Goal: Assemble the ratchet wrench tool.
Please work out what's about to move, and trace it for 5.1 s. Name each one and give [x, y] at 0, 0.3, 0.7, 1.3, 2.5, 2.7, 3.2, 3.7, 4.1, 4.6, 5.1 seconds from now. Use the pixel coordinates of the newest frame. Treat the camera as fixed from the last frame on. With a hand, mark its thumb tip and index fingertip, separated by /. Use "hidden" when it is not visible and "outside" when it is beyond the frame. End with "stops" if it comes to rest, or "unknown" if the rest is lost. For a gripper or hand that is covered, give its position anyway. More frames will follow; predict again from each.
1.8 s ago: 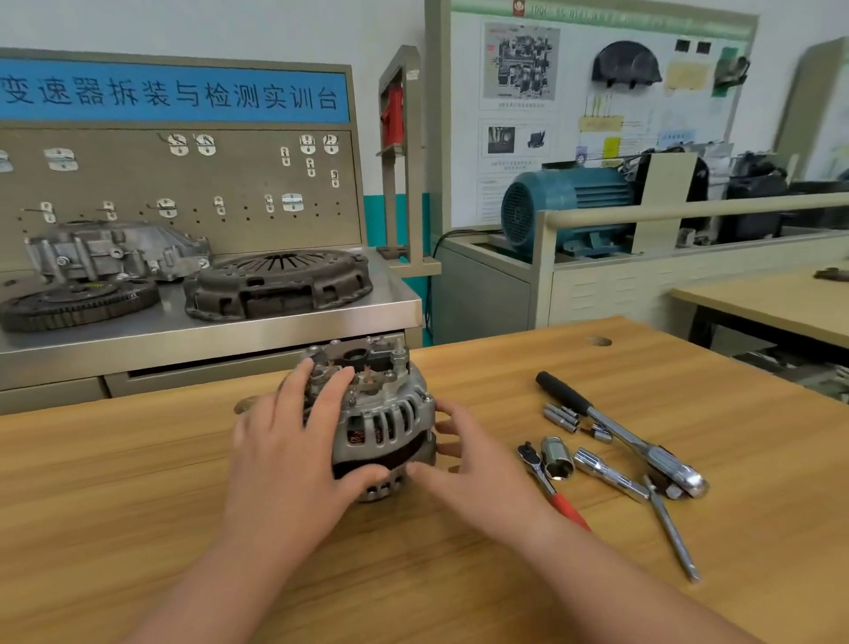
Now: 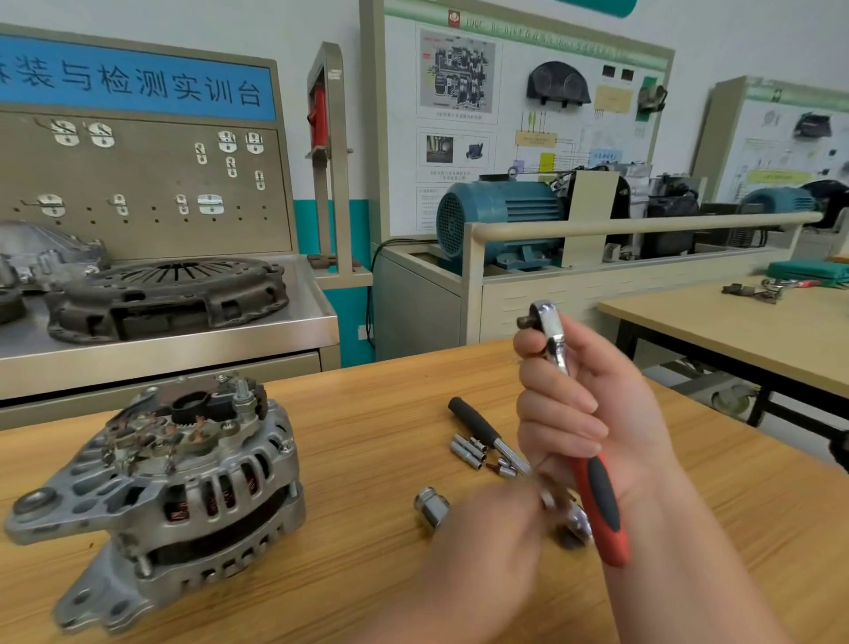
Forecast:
red-handled ratchet wrench: [581, 438] [522, 458] [457, 492] [444, 499] [427, 495] [429, 494] [508, 477] [590, 448] [583, 447] [578, 449] [566, 456]
long thin steel extension bar: [547, 499] [417, 401] [391, 408] [396, 411] [384, 404] [384, 407] [497, 366] [603, 334] [584, 348] [571, 351] [561, 354]
slim deep chrome socket: [468, 446] [468, 446] [468, 446] [468, 446] [468, 446] [468, 446] [468, 446] [468, 446] [470, 432] [473, 413] [469, 404]
left hand: [568, 495]/[585, 502] [434, 400]/[453, 394] [380, 385]/[393, 382] [382, 405]/[398, 391] [375, 388]/[385, 381] [379, 391]/[386, 389] [423, 417]/[438, 406] [456, 440]/[466, 436] [491, 442]/[478, 428] [480, 420]/[485, 403] [458, 422]/[476, 405]
right hand: [540, 308]/[528, 340] [496, 348]/[492, 383] [461, 392]/[445, 424] [461, 395]/[440, 435] [454, 395]/[424, 442] [454, 397]/[425, 442] [523, 362]/[525, 383] [626, 345]/[632, 360] [605, 352]/[614, 368] [592, 356]/[598, 367] [580, 358]/[585, 370]

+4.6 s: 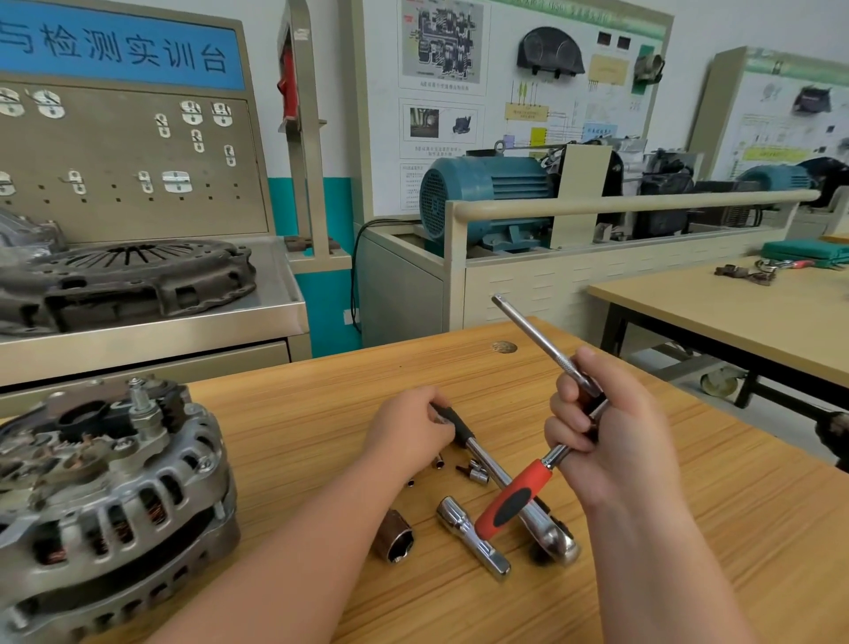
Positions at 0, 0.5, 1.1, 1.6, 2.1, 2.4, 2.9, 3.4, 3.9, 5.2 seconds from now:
red-handled ratchet wrench: [547, 465] [536, 471] [540, 474] [540, 474] [535, 483] [535, 482] [534, 482] [469, 512] [461, 516] [478, 531]
long thin steel extension bar: [545, 345] [534, 349] [531, 353] [527, 354] [516, 366] [516, 366] [515, 367] [436, 386] [434, 396] [421, 411]
slim deep chrome socket: [436, 414] [416, 415] [247, 503] stops
small screwdriver bit socket: [475, 475] [475, 475] [475, 475] [475, 475] hidden hidden hidden [379, 380] [402, 442] [363, 397]
left hand: [451, 418]/[456, 400] [420, 425]/[441, 405] [426, 462]/[428, 455] [486, 452]/[479, 443] [490, 461]/[479, 460] [481, 467]/[476, 467] [488, 459]/[482, 455] [383, 377]/[403, 370] [366, 406]/[378, 409] [366, 379]/[379, 383]
right hand: [569, 351]/[575, 365] [556, 353]/[560, 368] [555, 354]/[560, 373] [549, 356]/[561, 375] [538, 366]/[544, 380] [539, 366]/[549, 383] [535, 366]/[544, 385] [454, 407]/[462, 390] [450, 415]/[452, 401] [447, 427]/[453, 425]

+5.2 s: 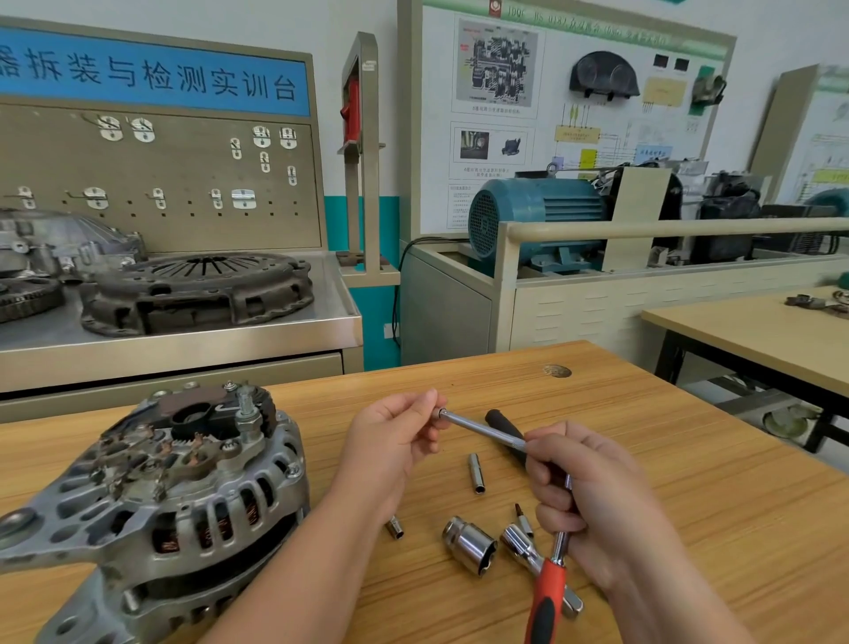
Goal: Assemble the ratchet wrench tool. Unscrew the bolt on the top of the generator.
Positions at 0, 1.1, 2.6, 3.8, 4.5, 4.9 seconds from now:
red-handled ratchet wrench: [554, 563] [531, 560] [360, 307] [351, 253] [286, 247] [99, 244]
long thin steel extension bar: [494, 433] [488, 429] [254, 358] hidden [188, 343] [152, 340]
small screwdriver bit socket: [435, 414] [427, 403] [139, 443] hidden [112, 450] [50, 459]
silver generator (alternator): [183, 511] [183, 511] [214, 507] [174, 521] [154, 522] [134, 526]
left hand: [433, 397]/[448, 401] [423, 472]/[388, 473] [159, 505]/[150, 389] [226, 333]/[257, 349] [218, 350]/[236, 373] [201, 348]/[248, 361]
right hand: [519, 452]/[528, 450] [508, 446]/[519, 444] [232, 281]/[282, 303] [157, 212]/[198, 238] [149, 229]/[153, 259] [72, 224]/[42, 255]

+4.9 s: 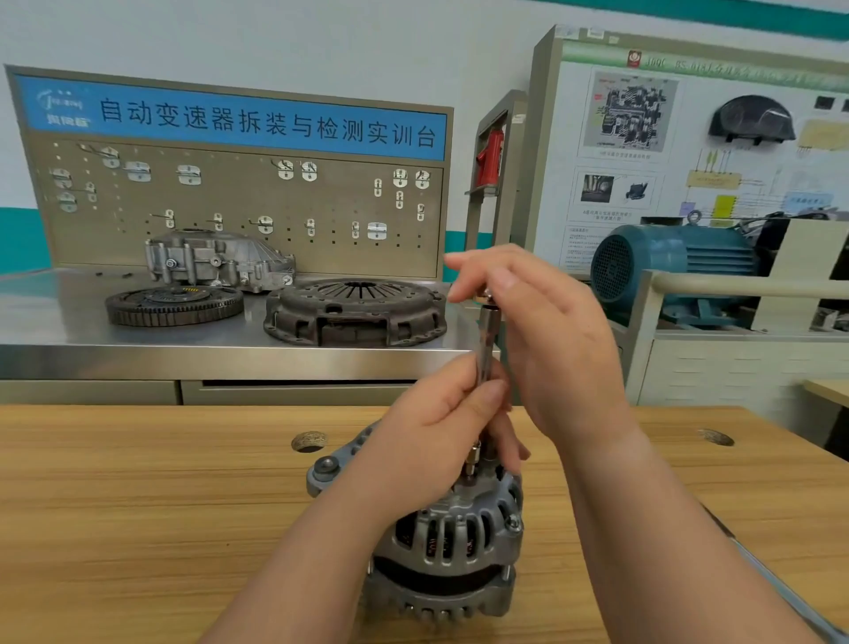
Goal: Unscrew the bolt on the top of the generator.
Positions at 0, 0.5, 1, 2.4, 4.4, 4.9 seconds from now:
red-handled ratchet wrench: [490, 292] [540, 286] [605, 323] [601, 345] hidden hidden
left hand: [499, 378]/[528, 394] [496, 382]/[505, 408] [503, 373]/[531, 372] [516, 371]/[531, 385] [514, 375]/[544, 379] [511, 372]/[544, 392]
right hand: [475, 276]/[445, 297] [564, 278]/[531, 346] [494, 281]/[489, 240] [486, 291]/[485, 248] unknown

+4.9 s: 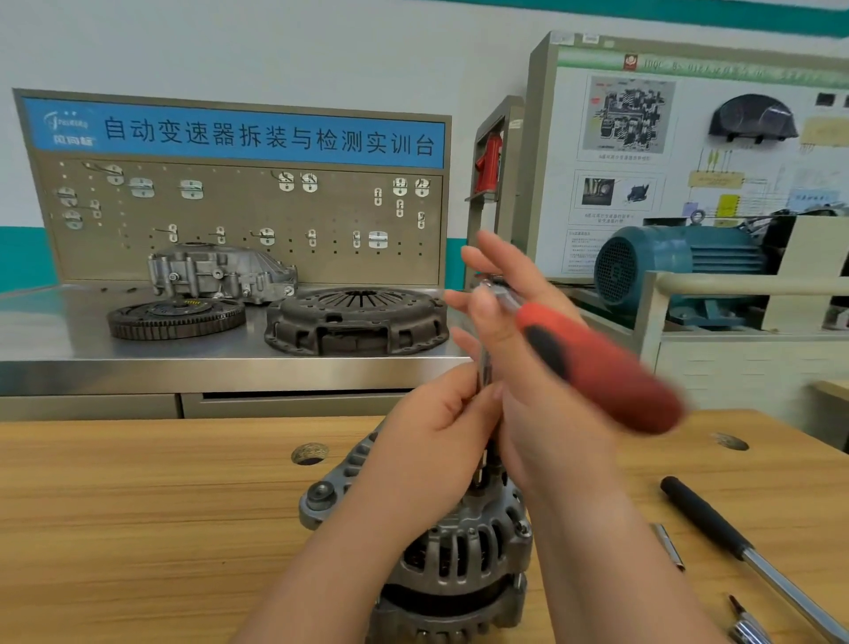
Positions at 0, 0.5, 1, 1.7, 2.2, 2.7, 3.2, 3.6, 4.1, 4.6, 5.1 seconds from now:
red-handled ratchet wrench: hidden [599, 330] [624, 315] [610, 290] [619, 293] [639, 309] [615, 342] [588, 288] [590, 285] [630, 293] [623, 293]
left hand: [509, 378]/[543, 398] [514, 382]/[540, 406] [513, 386]/[540, 399] [501, 374]/[540, 392] [508, 380]/[545, 368] [514, 379]/[540, 377] [512, 382]/[546, 376] [511, 371]/[537, 389] [501, 369]/[528, 396] [502, 365]/[544, 360] [513, 365]/[544, 369]

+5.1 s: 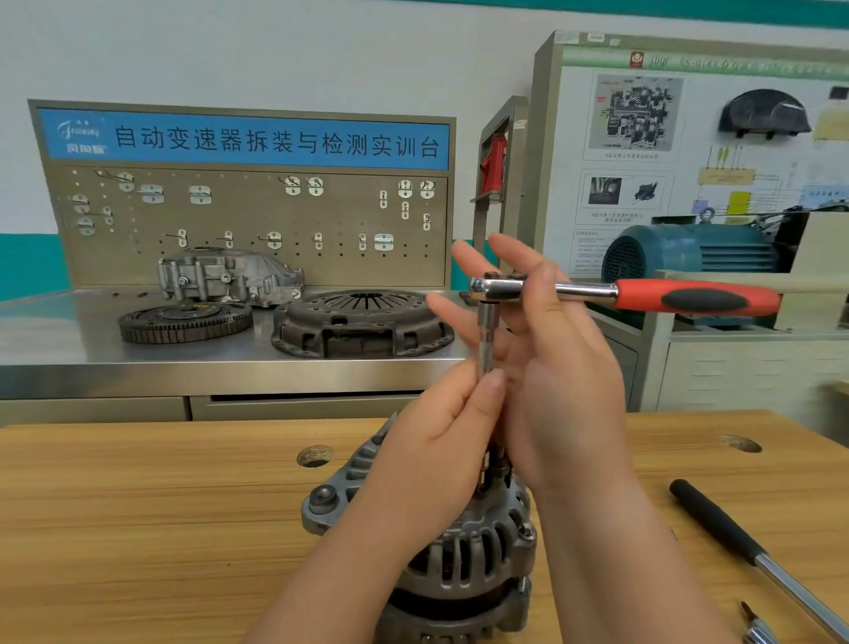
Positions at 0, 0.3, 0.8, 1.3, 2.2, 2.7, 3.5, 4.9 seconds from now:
red-handled ratchet wrench: [624, 293] [560, 367] [624, 333] [638, 300] [632, 319] [635, 298] [589, 363] [608, 352]
long thin steel extension bar: [486, 361] [481, 380] [486, 367] [479, 365] [478, 366] [479, 368] [490, 373] [479, 363]
left hand: [513, 367]/[546, 371] [497, 395]/[540, 453] [516, 380]/[546, 396] [512, 372]/[539, 388] [508, 374]/[537, 373] [505, 378]/[543, 384] [511, 380]/[522, 391] [517, 380]/[541, 385]
right hand: [529, 252]/[479, 239] [463, 286]/[443, 233] [486, 271]/[479, 214] [504, 256]/[477, 221] [485, 270]/[472, 227] [506, 265]/[479, 228] [472, 279]/[474, 231] [464, 274]/[466, 219]

